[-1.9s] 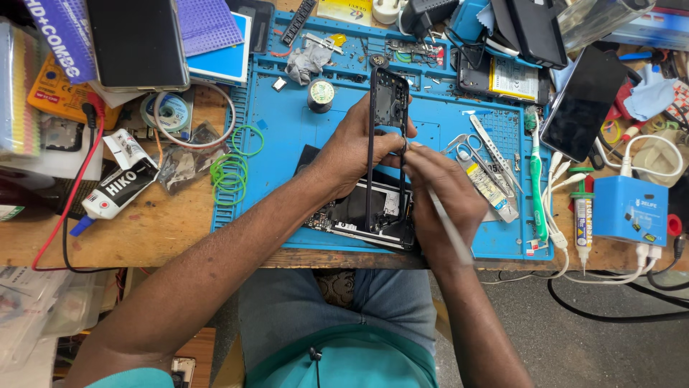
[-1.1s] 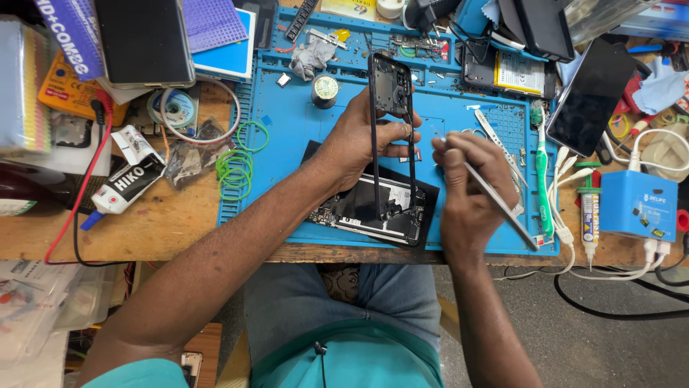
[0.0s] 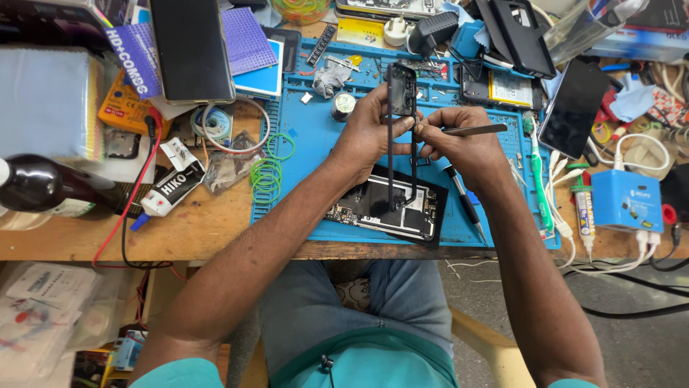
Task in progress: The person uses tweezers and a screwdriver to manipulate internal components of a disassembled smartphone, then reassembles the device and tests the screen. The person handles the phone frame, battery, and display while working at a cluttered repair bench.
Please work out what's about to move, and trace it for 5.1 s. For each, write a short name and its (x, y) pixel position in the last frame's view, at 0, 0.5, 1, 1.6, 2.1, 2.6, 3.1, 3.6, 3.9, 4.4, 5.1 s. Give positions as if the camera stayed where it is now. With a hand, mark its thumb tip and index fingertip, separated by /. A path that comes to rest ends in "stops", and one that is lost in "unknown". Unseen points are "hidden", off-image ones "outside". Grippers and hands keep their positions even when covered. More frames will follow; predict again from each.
dark phone mid-frame with camera cover: (403, 135) (358, 149) (394, 154) (402, 162) (416, 149) (414, 145) (418, 147) (443, 145) (447, 142) (452, 129) (461, 135)
long metal tweezers: (466, 130) (412, 148) (425, 154) (445, 160) (477, 149) (464, 144) (464, 142) (488, 154) (509, 156) (536, 152) (570, 176)
left hand: (414, 118)/(414, 97) (351, 131)/(349, 71) (370, 134)/(377, 89) (390, 149)/(398, 89) (428, 135)/(437, 85) (421, 132)/(428, 87) (420, 132)/(429, 87) (444, 142)/(454, 83) (467, 135)/(471, 75) (471, 118)/(474, 96) (489, 132)/(500, 117)
right hand: (413, 126)/(415, 133) (360, 140)/(359, 148) (370, 147)/(367, 153) (390, 144)/(391, 155) (425, 138)/(422, 145) (421, 138)/(418, 142) (423, 140)/(422, 142) (449, 140)/(448, 140) (468, 134)/(467, 133) (494, 119)/(491, 114) (531, 143)/(537, 126)

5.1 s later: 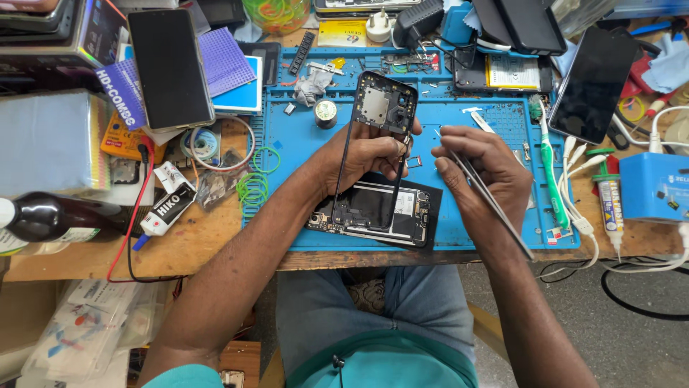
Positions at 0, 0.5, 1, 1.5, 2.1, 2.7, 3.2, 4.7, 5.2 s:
dark phone mid-frame with camera cover: (375, 153) (353, 146) (344, 146) stops
long metal tweezers: (486, 196) (485, 112) (428, 81) (420, 74) (421, 76) (422, 78) (428, 77) (434, 75) (436, 73)
left hand: (402, 149)/(418, 129) (377, 146)/(399, 134) (371, 148)/(383, 143) (373, 147)/(379, 144) (374, 147)/(379, 148) (374, 150)/(377, 156) (375, 150)/(377, 157) (376, 145)/(383, 143) (375, 145)/(382, 143)
right hand: (441, 160)/(445, 141) (412, 137)/(433, 114) (380, 129)/(396, 95) (375, 126)/(388, 95) (377, 125)/(389, 94) (381, 122)/(392, 95) (385, 126)/(398, 98) (389, 117)/(401, 90) (391, 112)/(405, 90)

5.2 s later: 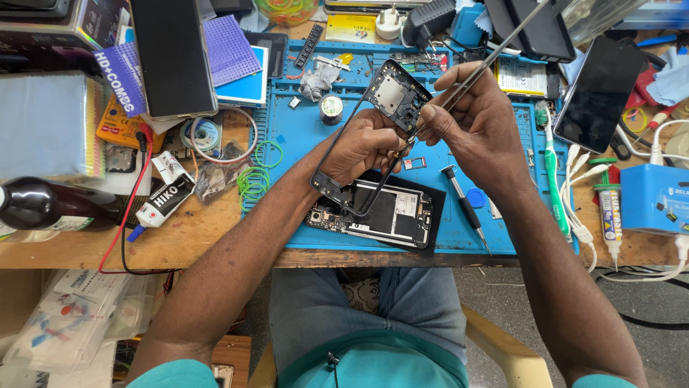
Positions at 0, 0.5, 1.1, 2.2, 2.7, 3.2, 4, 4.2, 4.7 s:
dark phone mid-frame with camera cover: (370, 140) (370, 138) (368, 137) (361, 145) (361, 146) (356, 141) outside outside outside
long metal tweezers: (478, 70) (477, 68) (501, 116) (468, 134) (469, 136) (469, 108) (468, 183) stops
left hand: (402, 143)/(408, 141) (399, 143)/(405, 142) (387, 133)/(389, 131) (375, 143)/(372, 138) (374, 144)/(371, 142) (377, 138)/(386, 127) outside/(306, 351) outside outside
right hand: (425, 109)/(441, 86) (422, 109)/(438, 86) (425, 131)/(441, 119) (389, 152)/(405, 143) (389, 152)/(404, 144) (436, 171)/(455, 130) outside outside outside

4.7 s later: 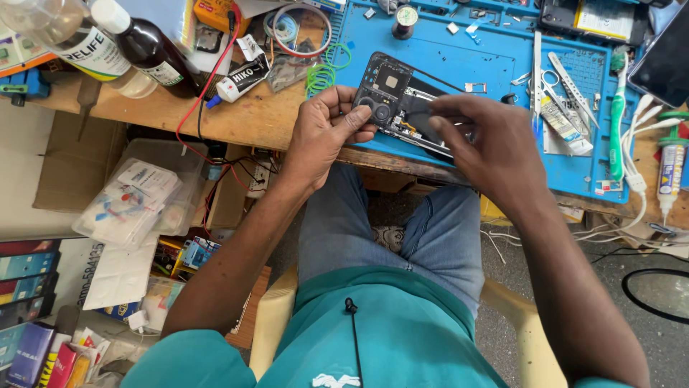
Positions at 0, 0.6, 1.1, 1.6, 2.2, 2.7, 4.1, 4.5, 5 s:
dark phone mid-frame with camera cover: (415, 110) (394, 96) (380, 98) (372, 88) (379, 81) (382, 79) (394, 73) stops
left hand: (368, 109)/(370, 103) (348, 99)/(339, 66) (337, 107)/(325, 57) (348, 123)/(359, 73) (348, 125)/(363, 78) (344, 125)/(364, 90) (353, 121)/(374, 80) (351, 124)/(372, 82) (356, 122)/(373, 86)
right hand: (435, 121)/(437, 102) (392, 111)/(396, 92) (388, 111)/(384, 88) (380, 104)/(377, 79) (391, 99)/(382, 67) (392, 97)/(387, 66) (398, 94)/(391, 58) stops

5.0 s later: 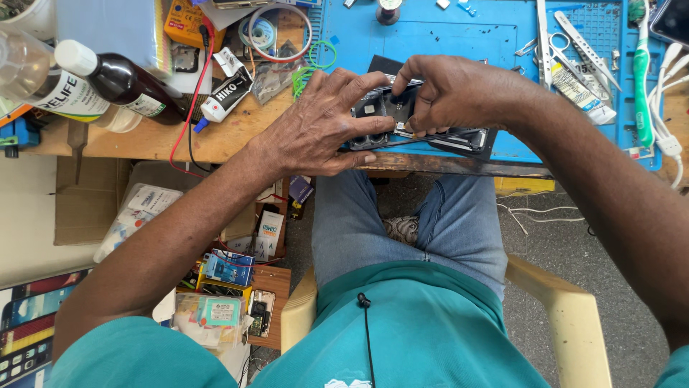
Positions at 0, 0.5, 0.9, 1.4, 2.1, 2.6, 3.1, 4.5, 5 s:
dark phone mid-frame with camera cover: (409, 112) (406, 119) (402, 112) (398, 113) (401, 112) (408, 123) (416, 121) (392, 119) (445, 101)
opened phone body with display and circuit board: (418, 114) (418, 114) (418, 114) (418, 114) (418, 114) (418, 114) (420, 113) (426, 95) (451, 83)
left hand: (375, 168)/(389, 128) (370, 170)/(389, 125) (374, 169)/(383, 117) (367, 172)/(380, 127) (370, 171)/(381, 129) (361, 157)/(379, 96) (379, 140)/(387, 52) (386, 141)/(376, 104) (420, 123)/(432, 81)
right hand: (421, 132)/(404, 90) (418, 140)/(401, 98) (415, 133)/(397, 90) (409, 132)/(391, 91) (412, 135)/(393, 93) (441, 173)/(435, 87) (453, 169)/(447, 86) (409, 184)/(427, 101) (462, 37)/(456, 47)

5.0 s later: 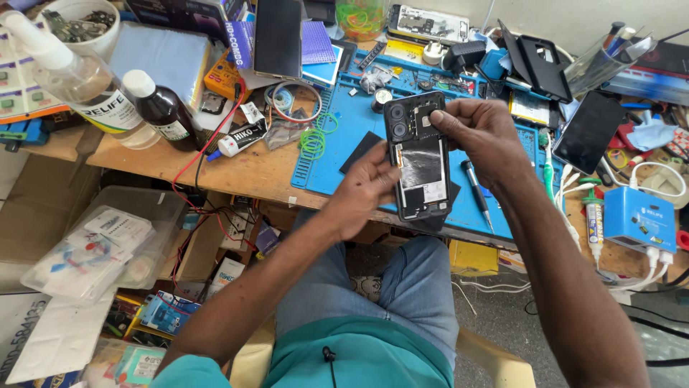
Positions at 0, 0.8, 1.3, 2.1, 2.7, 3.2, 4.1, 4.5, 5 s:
dark phone mid-frame with camera cover: (420, 156) (450, 132) (441, 126) (475, 149) (466, 142) (424, 154) (465, 149) (493, 127) (463, 150)
opened phone body with display and circuit board: (420, 160) (441, 139) (436, 129) (461, 146) (451, 144) (418, 160) (452, 158) (472, 141) (448, 155)
left hand: (402, 167)/(412, 142) (437, 89)/(447, 92) (415, 163)/(423, 162) (439, 139)/(438, 162) (429, 143)/(427, 128) (418, 158)/(421, 143) (437, 151)/(441, 138) (482, 131)/(495, 109) (423, 134)/(422, 124)
right hand: (434, 117)/(429, 123) (487, 87)/(481, 85) (455, 154)/(450, 151) (493, 165)/(502, 146) (486, 170)/(504, 136) (435, 166)/(439, 153) (490, 166)/(504, 145) (504, 144)/(511, 120) (477, 167)/(484, 150)

